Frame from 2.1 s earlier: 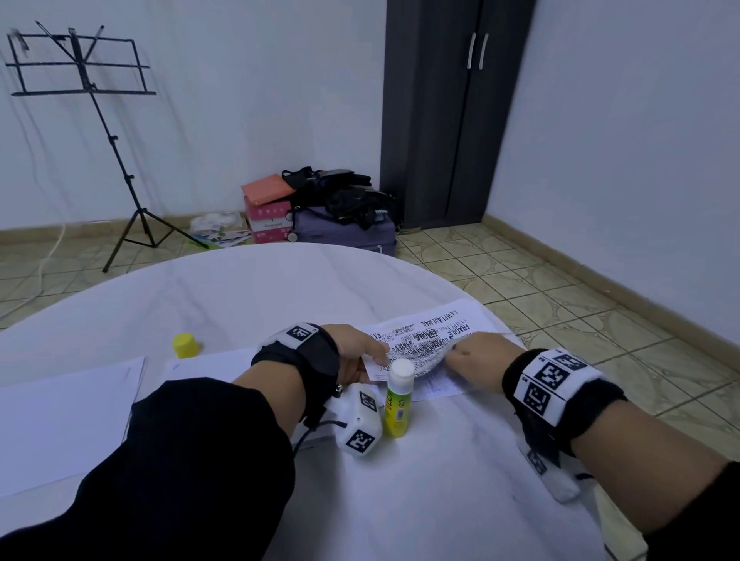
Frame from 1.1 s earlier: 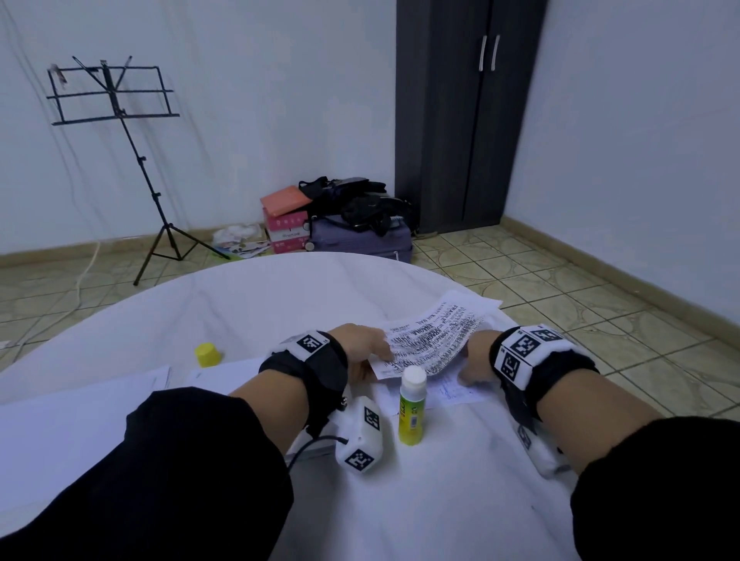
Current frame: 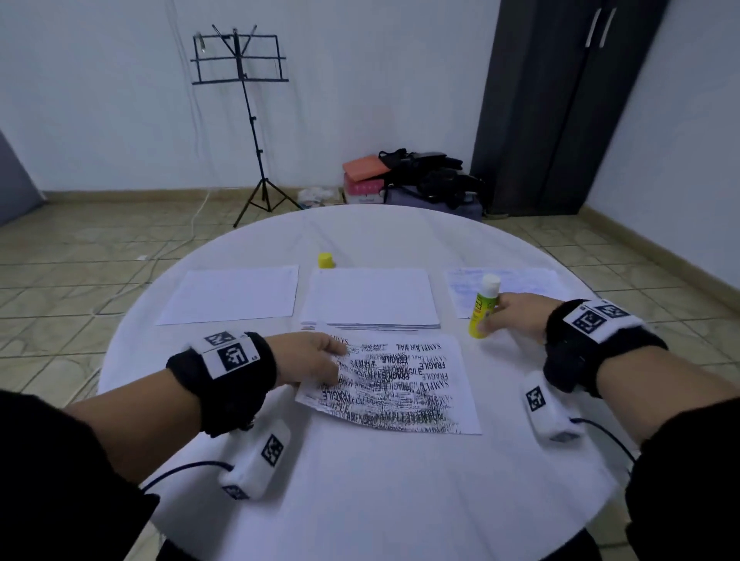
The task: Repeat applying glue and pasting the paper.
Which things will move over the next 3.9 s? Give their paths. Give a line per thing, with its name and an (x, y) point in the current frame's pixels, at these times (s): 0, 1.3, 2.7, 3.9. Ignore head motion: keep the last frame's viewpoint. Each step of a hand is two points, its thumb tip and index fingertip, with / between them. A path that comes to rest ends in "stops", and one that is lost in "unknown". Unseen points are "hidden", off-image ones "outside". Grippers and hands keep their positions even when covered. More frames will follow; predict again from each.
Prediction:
yellow glue stick: (484, 307) (312, 311) (296, 342) (435, 321)
paper sheet with black print: (393, 382) (372, 392) stops
left hand: (340, 387)/(346, 361) (307, 420)/(325, 369) (293, 426)/(307, 364) (289, 415)/(344, 348)
right hand: (472, 332)/(476, 319) (303, 327)/(311, 307) (275, 354)/(298, 348) (419, 324)/(439, 325)

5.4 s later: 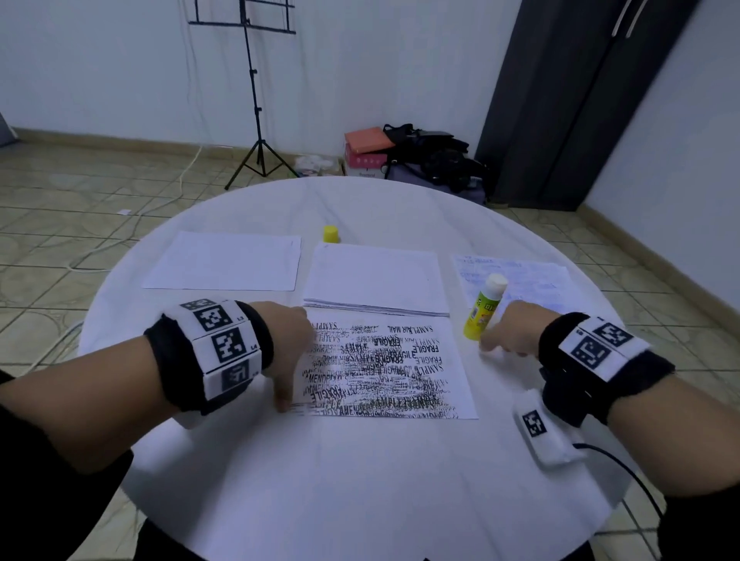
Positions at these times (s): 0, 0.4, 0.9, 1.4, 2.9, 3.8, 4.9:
blank white paper sheet: (227, 260) (227, 260) (227, 260) (224, 255) (211, 234) (368, 320) (372, 392)
left hand: (290, 417)/(297, 354) (273, 344)/(276, 304) (193, 290)/(184, 266) (199, 286)/(190, 228) (182, 255)/(181, 254) (291, 343)/(310, 293) (303, 392)/(310, 379)
right hand: (484, 347)/(504, 343) (329, 327)/(353, 330) (258, 285)/(278, 295) (252, 281)/(265, 281) (281, 241)/(286, 230) (438, 356)/(451, 298) (456, 407)/(481, 393)

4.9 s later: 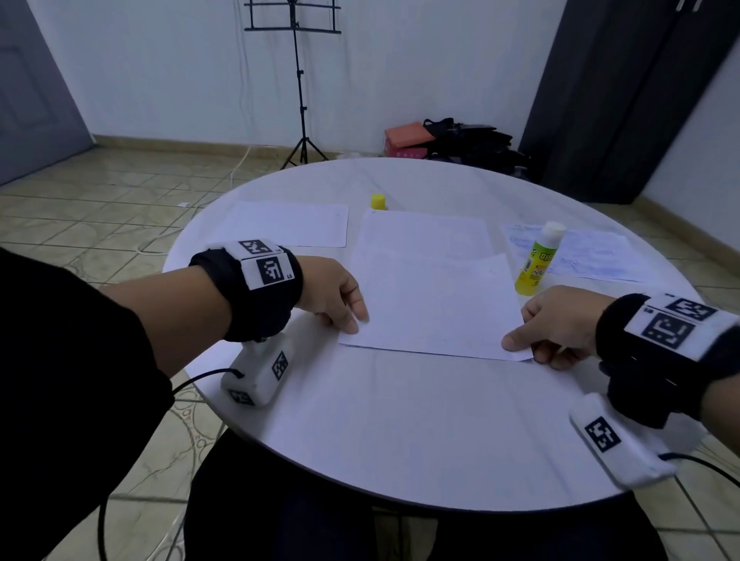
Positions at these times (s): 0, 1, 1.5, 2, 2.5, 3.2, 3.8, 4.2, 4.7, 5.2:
blank white paper sheet: (432, 304) (442, 304) (447, 305) (437, 308) (436, 279) (436, 279) (436, 279) (436, 279) (450, 303) (444, 283)
left hand: (357, 331)/(363, 317) (356, 339)/(364, 320) (356, 340)/(363, 321) (356, 341)/(362, 283) (353, 339)/(352, 275) (347, 343)/(360, 270) (351, 339)/(367, 259) (371, 317)/(369, 255) (378, 295)/(365, 231) (358, 286)/(382, 221)
right hand: (510, 352)/(538, 334) (515, 350)/(537, 332) (514, 350)/(538, 331) (512, 349)/(501, 316) (372, 337)/(375, 302) (527, 362)/(499, 297) (532, 363)/(467, 277) (532, 364)/(472, 278) (535, 356)/(485, 299) (490, 316)/(494, 308)

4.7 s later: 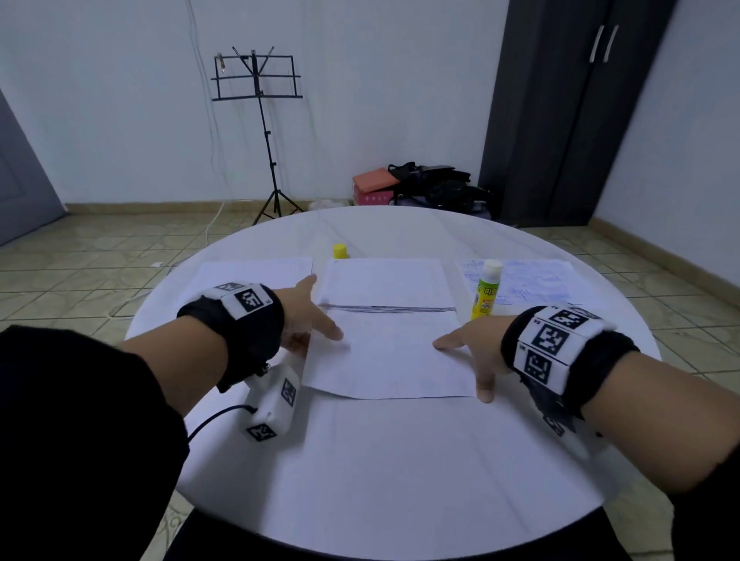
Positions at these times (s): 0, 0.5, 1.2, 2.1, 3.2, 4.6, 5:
blank white paper sheet: (390, 353) (381, 335) (368, 258) (385, 270) (449, 273) stops
left hand: (337, 345)/(323, 283) (314, 340)/(334, 276) (323, 273)/(333, 243) (355, 318)/(338, 289) (474, 282)/(465, 254) (480, 285)/(480, 237) (479, 282)/(477, 253)
right hand: (488, 390)/(440, 338) (443, 355)/(448, 346) (413, 289)/(428, 284) (405, 329)/(418, 295) (542, 310)/(532, 294) (555, 320)/(537, 299) (554, 316)/(537, 295)

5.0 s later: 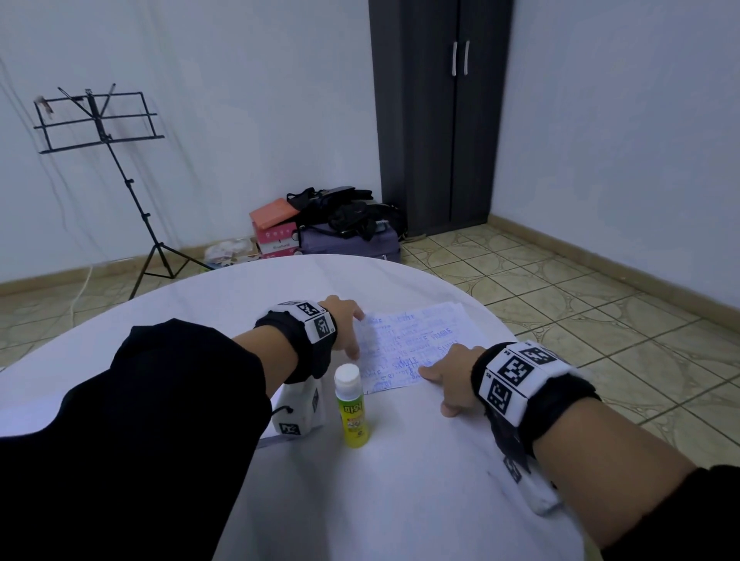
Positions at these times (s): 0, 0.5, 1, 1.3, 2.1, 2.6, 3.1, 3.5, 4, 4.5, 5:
paper sheet with blue writing: (414, 345) (414, 345) (414, 345) (414, 345) (414, 345) (414, 345) (425, 332) (420, 326) (416, 330) (317, 330) (181, 547)
left hand: (361, 359)/(357, 316) (353, 348)/(355, 326) (348, 352)/(353, 339) (350, 338)/(354, 330) (358, 343)/(361, 336) (368, 350)/(381, 345) (368, 341)/(373, 338) (365, 336)/(367, 335) (363, 351)/(364, 345) (255, 332)/(250, 317) outside/(90, 508)
right hand: (444, 402)/(425, 367) (445, 404)/(425, 368) (446, 404)/(429, 372) (446, 406)/(429, 372) (449, 407)/(429, 375) (449, 405)/(428, 373) (452, 407)/(413, 365) (441, 392)/(396, 361) (443, 384)/(461, 374) (447, 387)/(459, 365) (360, 449)/(374, 421)

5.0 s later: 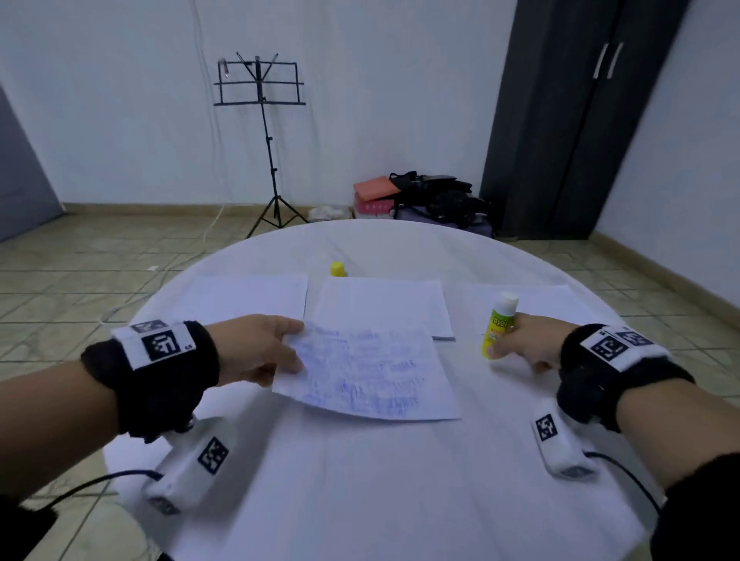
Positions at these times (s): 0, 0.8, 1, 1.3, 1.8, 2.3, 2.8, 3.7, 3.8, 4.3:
yellow glue stick: (499, 325) (348, 319) (292, 330) (334, 333) (420, 329) (265, 406) (383, 432) (462, 419) (468, 437) (494, 346)
paper sheet with blue writing: (368, 372) (371, 410) stops
left hand: (301, 380)/(306, 337) (309, 456)/(327, 391) (307, 454)/(326, 392) (303, 443)/(328, 392) (300, 453)/(320, 383) (288, 458)/(305, 381) (289, 482)/(331, 379) (282, 468)/(343, 374) (282, 469)/(343, 374) (281, 466)/(336, 352)
right hand: (486, 358)/(496, 346) (348, 299)/(359, 307) (290, 315)/(307, 324) (332, 321)/(347, 318) (419, 327)/(431, 334) (261, 393)/(294, 403) (375, 409)/(411, 413) (455, 396)/(478, 409) (460, 411)/(486, 421) (497, 358)/(494, 337)

